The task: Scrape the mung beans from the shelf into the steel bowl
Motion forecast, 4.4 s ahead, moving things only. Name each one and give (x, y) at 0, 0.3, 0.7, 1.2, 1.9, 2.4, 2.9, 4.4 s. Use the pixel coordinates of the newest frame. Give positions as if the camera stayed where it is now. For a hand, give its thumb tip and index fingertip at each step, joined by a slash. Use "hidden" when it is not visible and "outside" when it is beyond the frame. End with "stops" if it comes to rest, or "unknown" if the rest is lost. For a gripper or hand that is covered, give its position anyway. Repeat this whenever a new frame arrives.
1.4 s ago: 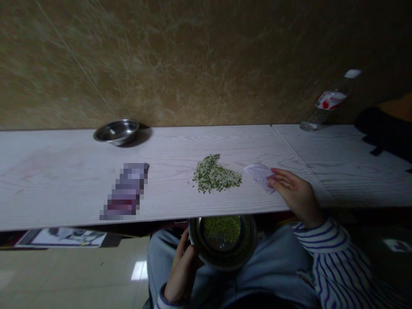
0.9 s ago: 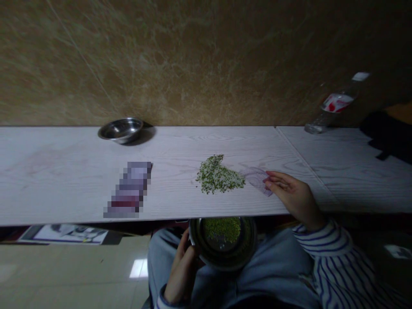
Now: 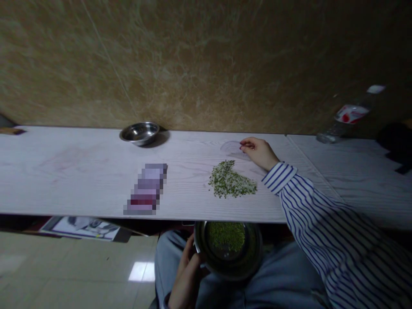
clear plastic protractor: (234, 150) (227, 150) (222, 159) (221, 167) (225, 175) (228, 184) (230, 191) (243, 191)
right hand: (241, 148)/(238, 145) (233, 149)/(230, 146) (227, 155)/(223, 152) (226, 162)/(222, 160) (231, 173)/(226, 170) (237, 181)/(230, 178) (240, 187)/(233, 183) (255, 189)/(249, 184)

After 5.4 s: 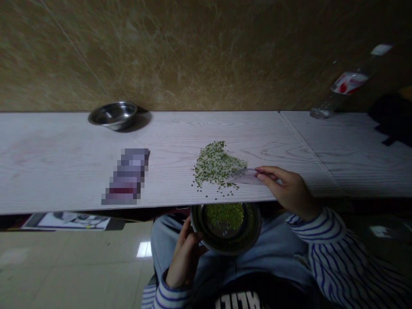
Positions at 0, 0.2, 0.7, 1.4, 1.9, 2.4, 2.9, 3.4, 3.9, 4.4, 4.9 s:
steel bowl with mung beans: (226, 227) (227, 228) (229, 227) (230, 228) (230, 227) (228, 227) (223, 228) (217, 227) (214, 226) (213, 225) (209, 224)
clear plastic protractor: (246, 177) (252, 175) (253, 183) (245, 184) (240, 186) (232, 185) (219, 192) (220, 184) (218, 178) (217, 179) (214, 178)
left hand: (201, 230)/(198, 211) (202, 230)/(199, 211) (205, 230)/(202, 210) (205, 230)/(201, 211) (205, 231)/(202, 211) (202, 231)/(198, 211) (197, 231)/(194, 210) (191, 231)/(189, 211) (188, 231)/(185, 211) (187, 230)/(184, 210) (183, 230)/(181, 211)
right hand: (259, 175)/(254, 170) (265, 174)/(260, 170) (268, 182)/(262, 178) (257, 183)/(251, 177) (254, 186)/(249, 180) (245, 185)/(239, 178) (231, 189)/(224, 183) (234, 184)/(230, 177) (230, 179)/(227, 173) (228, 179)/(225, 173) (225, 179)/(222, 173)

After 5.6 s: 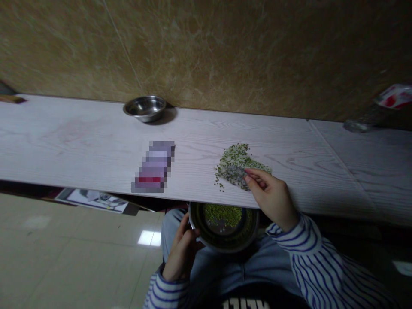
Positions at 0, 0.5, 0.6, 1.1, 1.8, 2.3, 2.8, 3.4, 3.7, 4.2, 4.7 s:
steel bowl with mung beans: (223, 226) (220, 226) (219, 227) (219, 229) (238, 238) (249, 238) stops
clear plastic protractor: (236, 176) (227, 177) (226, 179) (217, 195) (263, 180) (277, 188) (255, 177) (262, 166) (260, 166) (260, 178) (266, 181)
left hand: (199, 228)/(195, 208) (194, 228)/(191, 207) (193, 228)/(191, 208) (192, 230)/(191, 209) (214, 236)/(202, 216) (225, 236)/(215, 215) stops
right hand: (246, 177)/(242, 171) (240, 178)/(235, 171) (238, 179)/(233, 172) (229, 192)/(223, 187) (279, 183)/(276, 174) (290, 188)/(285, 181) (266, 177)/(258, 171) (276, 166)/(270, 159) (274, 166)/(268, 160) (272, 179)/(265, 172) (280, 182)/(273, 174)

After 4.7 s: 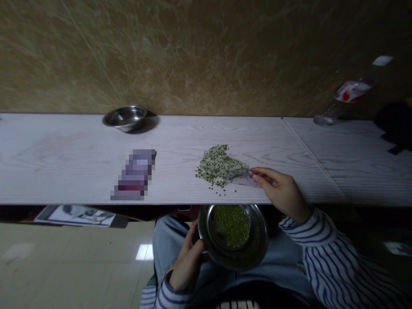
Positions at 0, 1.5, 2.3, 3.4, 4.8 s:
clear plastic protractor: (242, 177) (242, 185) (240, 182) (239, 178) (230, 177)
right hand: (254, 176)/(249, 170) (255, 183)/(249, 178) (252, 180)/(246, 174) (249, 178)/(244, 172) (240, 176)/(235, 171)

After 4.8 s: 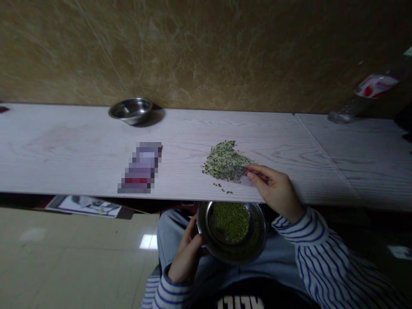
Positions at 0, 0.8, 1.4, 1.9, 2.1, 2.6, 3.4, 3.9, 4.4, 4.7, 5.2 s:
steel bowl with mung beans: (232, 231) (224, 229) (229, 229) (232, 229) (230, 228) (219, 228) (222, 232) (226, 230) (227, 227) stops
clear plastic protractor: (238, 174) (229, 181) (258, 177) (249, 183) (242, 186) (221, 190) (253, 183) (269, 178) (273, 176) (277, 171) (252, 176)
left hand: (207, 232)/(201, 211) (200, 230)/(195, 210) (205, 230)/(199, 209) (208, 228)/(201, 209) (206, 229)/(199, 209) (195, 232)/(190, 210) (202, 238)/(193, 219) (204, 232)/(196, 214) (205, 226)/(198, 212) stops
right hand: (250, 174)/(244, 168) (242, 176)/(235, 171) (273, 176)/(267, 172) (263, 185)/(258, 178) (255, 187)/(252, 181) (235, 190)/(230, 183) (266, 185)/(264, 177) (280, 180)/(279, 173) (282, 179)/(284, 168) (286, 174)/(286, 165) (262, 177)/(257, 169)

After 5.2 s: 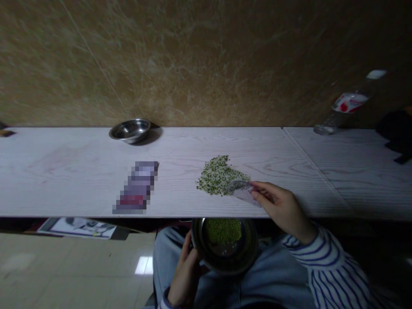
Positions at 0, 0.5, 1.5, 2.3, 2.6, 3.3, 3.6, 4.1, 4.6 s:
steel bowl with mung beans: (225, 244) (216, 246) (225, 245) stops
clear plastic protractor: (244, 191) (198, 189) (215, 173) (222, 166) (219, 172) (219, 176) (217, 183) (213, 193) (232, 194)
right hand: (254, 192)/(249, 184) (210, 193)/(202, 185) (226, 175)/(220, 168) (232, 167)/(226, 160) (230, 172)/(223, 166) (232, 178)/(224, 172) (229, 183)/(222, 177) (228, 192)/(220, 186) (245, 195)/(239, 187)

